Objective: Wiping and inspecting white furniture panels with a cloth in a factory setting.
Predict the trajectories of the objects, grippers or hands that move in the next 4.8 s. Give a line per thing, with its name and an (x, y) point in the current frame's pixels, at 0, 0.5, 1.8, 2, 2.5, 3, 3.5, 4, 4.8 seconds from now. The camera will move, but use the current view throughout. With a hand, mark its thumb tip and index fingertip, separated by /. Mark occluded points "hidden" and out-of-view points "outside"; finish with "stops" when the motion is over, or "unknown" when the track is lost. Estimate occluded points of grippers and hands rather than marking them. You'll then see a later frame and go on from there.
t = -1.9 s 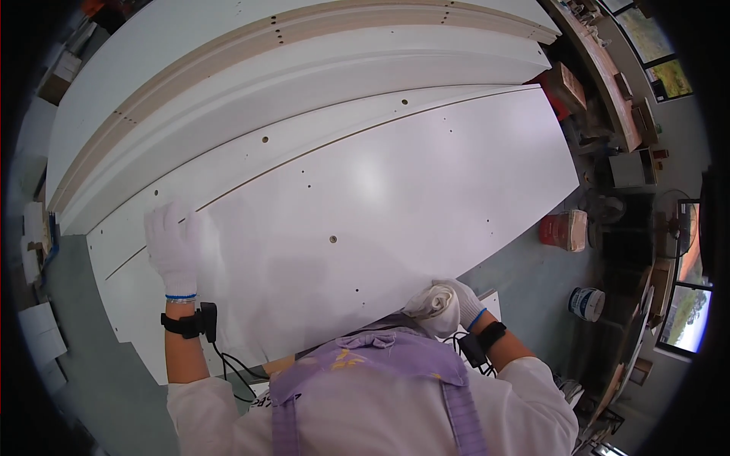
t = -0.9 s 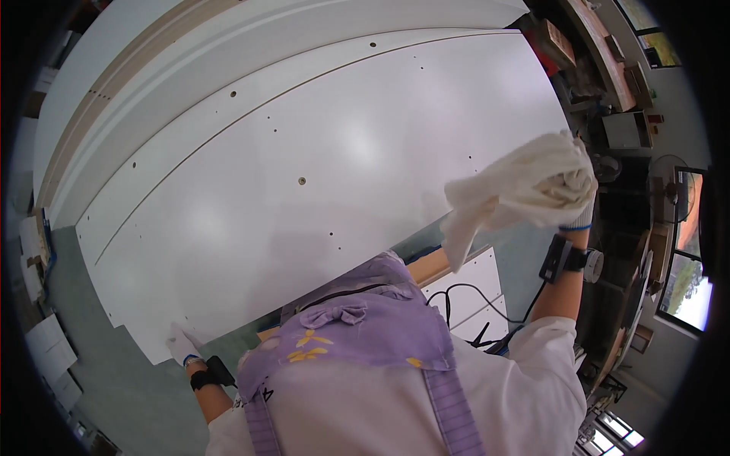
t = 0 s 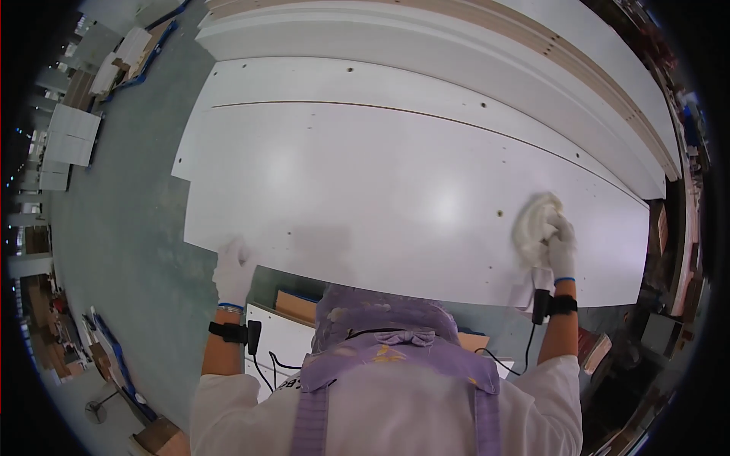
white wiping cloth: (536, 231) (460, 256) (224, 202) (263, 219) (502, 242) (607, 276) (574, 283) (642, 298) (568, 222)
left hand: (254, 254)/(239, 240) (208, 240)/(200, 229) (190, 296)/(198, 292) (184, 268)/(189, 261) (273, 247)/(261, 210) (368, 287)/(363, 234) (361, 290)/(362, 240) (374, 297)/(377, 254) (377, 298)/(377, 260)
right hand: (549, 234)/(548, 220) (503, 269)/(498, 245) (216, 219)/(217, 207) (251, 237)/(241, 217) (494, 241)/(511, 231) (608, 270)/(618, 262) (574, 291)/(585, 271) (636, 308)/(645, 295) (573, 227)/(586, 215)

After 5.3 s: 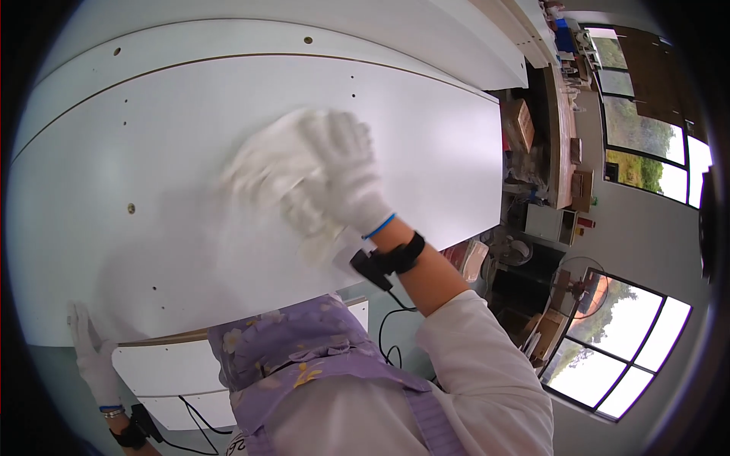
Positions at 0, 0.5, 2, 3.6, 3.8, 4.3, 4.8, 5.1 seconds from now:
white wiping cloth: (294, 177) (416, 206) (487, 204) (454, 185) stops
left hand: (105, 347)/(81, 305) (93, 352)/(72, 308) (271, 263)/(219, 226) unknown
right hand: (312, 169)/(314, 125) (413, 219)/(428, 200) (495, 208)/(498, 198) (438, 213)/(448, 181) stops

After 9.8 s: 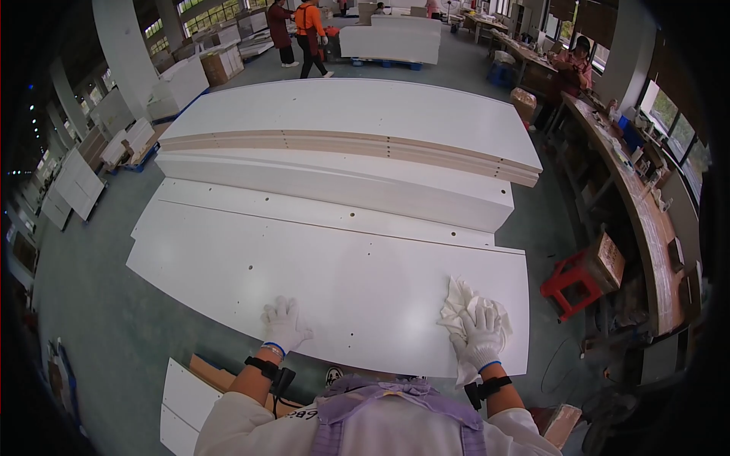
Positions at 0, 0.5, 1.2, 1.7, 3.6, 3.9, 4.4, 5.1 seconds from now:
white wiping cloth: (471, 318) (471, 318) (471, 318) (471, 318) (472, 318) (472, 320) (417, 343) (526, 290)
right hand: (453, 339)/(464, 313) (453, 339)/(463, 313) (454, 338)/(464, 313) (453, 338)/(464, 312) (453, 338)/(463, 312) (453, 340)/(464, 315) (406, 370)/(401, 342) (522, 305)/(532, 291)

